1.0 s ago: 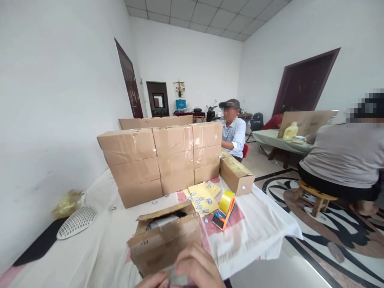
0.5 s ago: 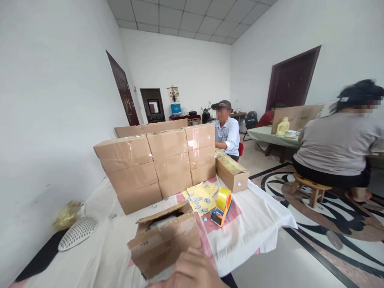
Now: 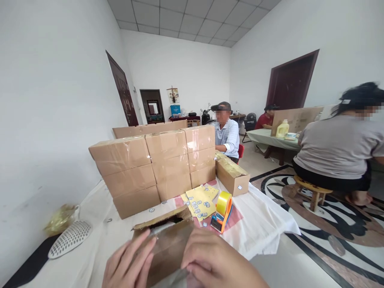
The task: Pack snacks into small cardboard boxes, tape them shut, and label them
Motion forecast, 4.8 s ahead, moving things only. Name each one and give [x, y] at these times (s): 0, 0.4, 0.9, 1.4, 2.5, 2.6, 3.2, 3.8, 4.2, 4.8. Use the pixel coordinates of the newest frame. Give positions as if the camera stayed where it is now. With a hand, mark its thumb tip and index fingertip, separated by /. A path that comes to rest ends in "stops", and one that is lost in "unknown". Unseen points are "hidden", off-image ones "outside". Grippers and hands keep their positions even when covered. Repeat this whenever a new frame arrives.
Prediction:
small cardboard box: [165, 250] [164, 228] [169, 245] [173, 244] [165, 244] [166, 244] [163, 243] [165, 250] [185, 249] [257, 199]
strip of clear tape: [168, 278] [165, 230] [165, 240] [164, 235] [166, 232] [168, 233] hidden hidden hidden hidden
left hand: [149, 254]/[155, 239] [158, 239]/[165, 220] [154, 229]/[163, 218] [153, 235]/[157, 219] [154, 252]/[164, 241] [158, 251]/[166, 240] [165, 259]/[170, 242] [159, 269]/[164, 262] [148, 258]/[142, 246] [172, 249]/[173, 244]
right hand: [186, 264]/[184, 278] [165, 250]/[159, 259] [171, 231]/[154, 222] [165, 222]/[153, 207] [164, 221]/[162, 205] [164, 219]/[164, 207] [157, 227]/[160, 217] [200, 279]/[195, 219] [213, 280]/[222, 231] [253, 214]/[283, 207]

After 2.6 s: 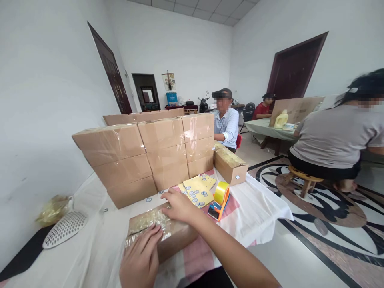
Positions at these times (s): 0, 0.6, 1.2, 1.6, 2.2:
small cardboard box: [163, 234] [160, 233] [162, 240] [183, 238] [254, 188]
left hand: [154, 243]/[163, 232] [162, 250]/[166, 234] [156, 259]/[161, 253] [144, 250]/[137, 240] [170, 237]/[170, 233]
right hand: [160, 211]/[160, 198] [153, 219]/[157, 208] [198, 269]/[193, 209] [210, 267]/[220, 220] [250, 203]/[279, 196]

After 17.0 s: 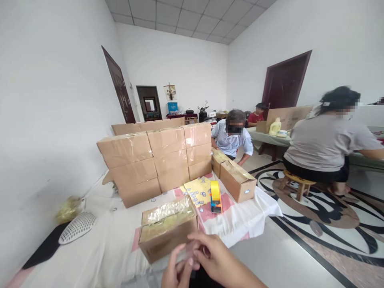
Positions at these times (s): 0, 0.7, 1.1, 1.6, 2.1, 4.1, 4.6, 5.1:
strip of clear tape: [190, 250] [163, 209] [167, 208] hidden hidden hidden hidden hidden
left hand: [189, 255]/[187, 245] [171, 233]/[162, 218] [178, 236]/[170, 222] stops
right hand: [194, 254]/[183, 244] [170, 207]/[160, 195] [171, 206]/[162, 196] [194, 177]/[195, 171] [196, 193]/[198, 189] [197, 193]/[200, 199] [202, 190]/[202, 200] [199, 186]/[199, 195]

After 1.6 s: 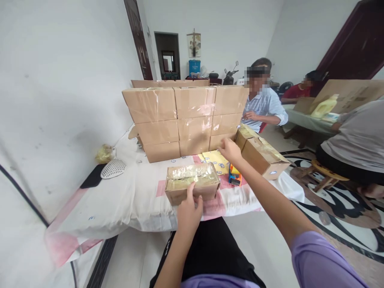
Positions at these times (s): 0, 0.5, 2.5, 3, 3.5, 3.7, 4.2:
right hand: [219, 148]/[221, 143] [215, 164]/[217, 161] [220, 164]/[222, 171] [225, 163]/[224, 172] [222, 158]/[221, 166] [222, 155]/[221, 157] [215, 163]/[215, 160]

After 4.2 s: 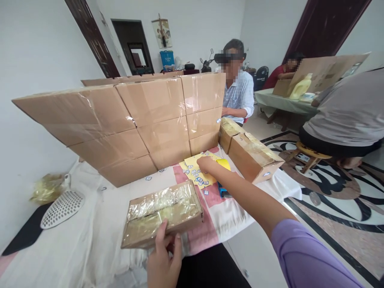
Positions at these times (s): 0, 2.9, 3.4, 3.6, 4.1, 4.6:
small white and blue label sticker: hidden hidden hidden [198, 173] [201, 203] [194, 221]
right hand: [200, 171]/[200, 167] [198, 174]/[197, 170] [200, 173]/[197, 171] [200, 173]/[196, 173] [202, 201]/[204, 195] [196, 218]/[200, 215]

